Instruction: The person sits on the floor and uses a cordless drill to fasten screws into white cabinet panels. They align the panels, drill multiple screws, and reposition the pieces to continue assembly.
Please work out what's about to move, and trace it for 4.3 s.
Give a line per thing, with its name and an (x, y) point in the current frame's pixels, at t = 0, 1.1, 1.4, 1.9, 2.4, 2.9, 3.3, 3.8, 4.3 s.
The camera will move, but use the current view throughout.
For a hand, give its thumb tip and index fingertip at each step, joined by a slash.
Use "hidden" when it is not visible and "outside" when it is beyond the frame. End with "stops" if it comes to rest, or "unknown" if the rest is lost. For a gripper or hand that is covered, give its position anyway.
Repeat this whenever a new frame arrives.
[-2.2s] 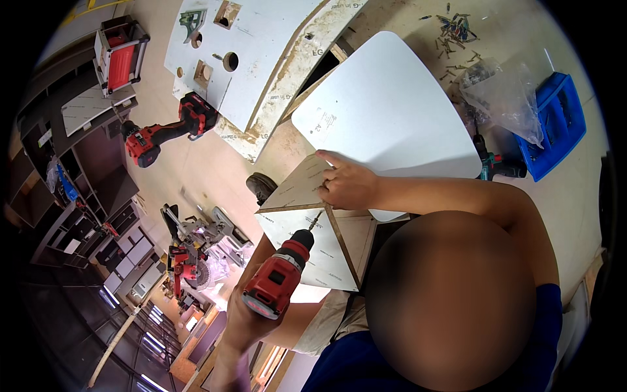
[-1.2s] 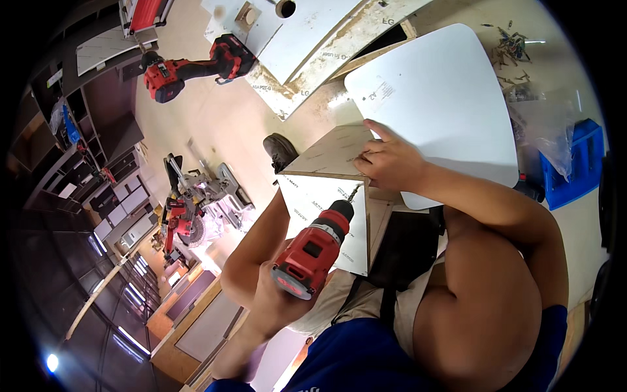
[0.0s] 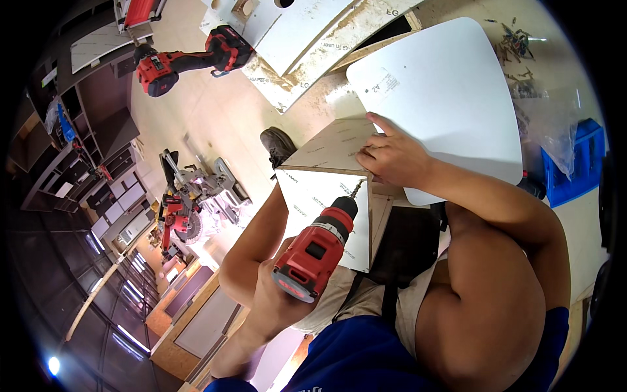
right hand: (372, 166)/(372, 162) (381, 175)/(365, 158) (373, 172)/(370, 160) (384, 176)/(362, 162) (378, 179)/(367, 171) stops

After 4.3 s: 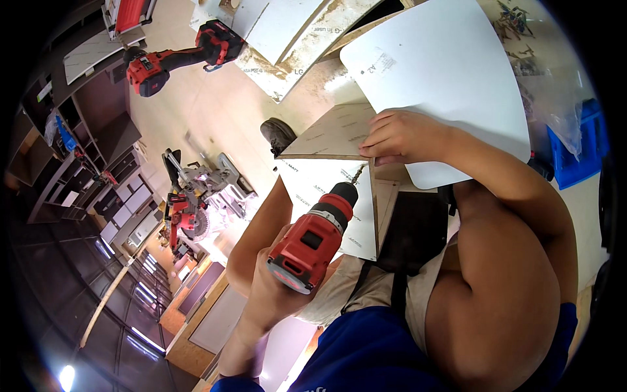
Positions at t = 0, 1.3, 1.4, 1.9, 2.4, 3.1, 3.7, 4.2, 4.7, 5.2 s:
red cordless drill: (312, 240) (341, 224) (346, 224) (356, 209) (356, 211) (335, 254) (321, 256) (313, 256) (309, 255) (308, 255)
left hand: (328, 262)/(324, 241) (337, 253)/(326, 218) (341, 253)/(328, 215) (349, 240)/(335, 203) (349, 243)/(336, 202) (347, 287)/(325, 235) (332, 284)/(324, 248) (326, 282)/(319, 254) (322, 271)/(321, 260) (322, 271)/(320, 262)
right hand: (381, 165)/(366, 155) (390, 155)/(370, 143) (392, 156)/(371, 143) (401, 144)/(375, 134) (391, 155)/(370, 140) (381, 162)/(372, 153) (375, 159)/(364, 153) (377, 172)/(361, 154) (379, 172)/(361, 153) (373, 161)/(363, 153)

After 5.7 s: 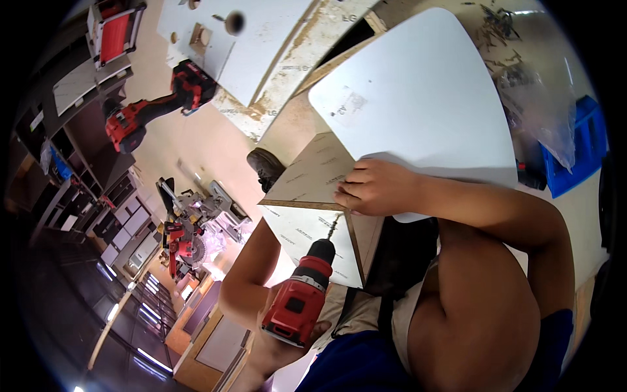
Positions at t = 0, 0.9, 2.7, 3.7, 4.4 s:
right hand: (353, 199)/(345, 194) (356, 210)/(342, 191) (358, 206)/(342, 189) (359, 206)/(343, 188) (363, 208)/(344, 190)

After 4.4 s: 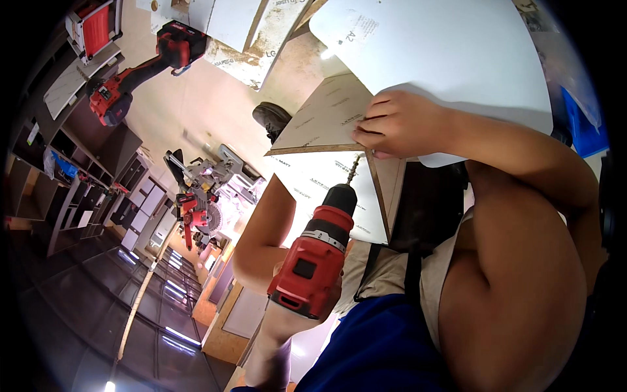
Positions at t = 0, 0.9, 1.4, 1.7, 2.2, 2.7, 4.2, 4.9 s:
red cordless drill: (312, 257) (307, 253) (326, 254) (324, 254) (324, 256) (323, 258) (309, 252) (308, 251)
left hand: (334, 280)/(336, 274) (332, 278)/(335, 269) (339, 291)/(339, 265) (337, 289)/(335, 262) (338, 295)/(335, 270) (334, 291)/(342, 277) (331, 278)/(327, 259) (330, 276)/(329, 261)
right hand: (384, 153)/(360, 133) (382, 151)/(359, 134) (379, 151)/(346, 149) (379, 148)/(345, 151) (375, 151)/(346, 151) (376, 149)/(351, 148) (385, 149)/(366, 135) (385, 150)/(364, 135)

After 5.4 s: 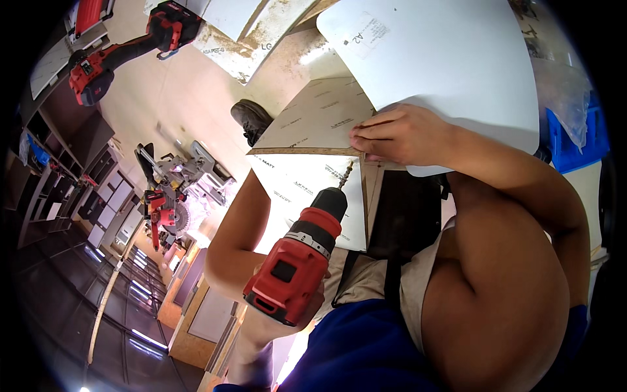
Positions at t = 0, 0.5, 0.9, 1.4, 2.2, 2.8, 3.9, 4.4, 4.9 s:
left hand: (311, 289)/(317, 275) (318, 296)/(322, 281) (306, 288)/(312, 273) (307, 287)/(314, 275) (309, 285)/(316, 277) (309, 286)/(318, 275) (313, 291)/(319, 275) (320, 306)/(325, 283) (319, 290)/(324, 282)
right hand: (371, 157)/(354, 141) (376, 155)/(360, 147) (362, 154)/(354, 148) (366, 151)/(354, 148) (366, 149)/(350, 148) (363, 151)/(352, 150) (366, 162)/(327, 155) (368, 169)/(329, 168) (363, 168)/(330, 169)

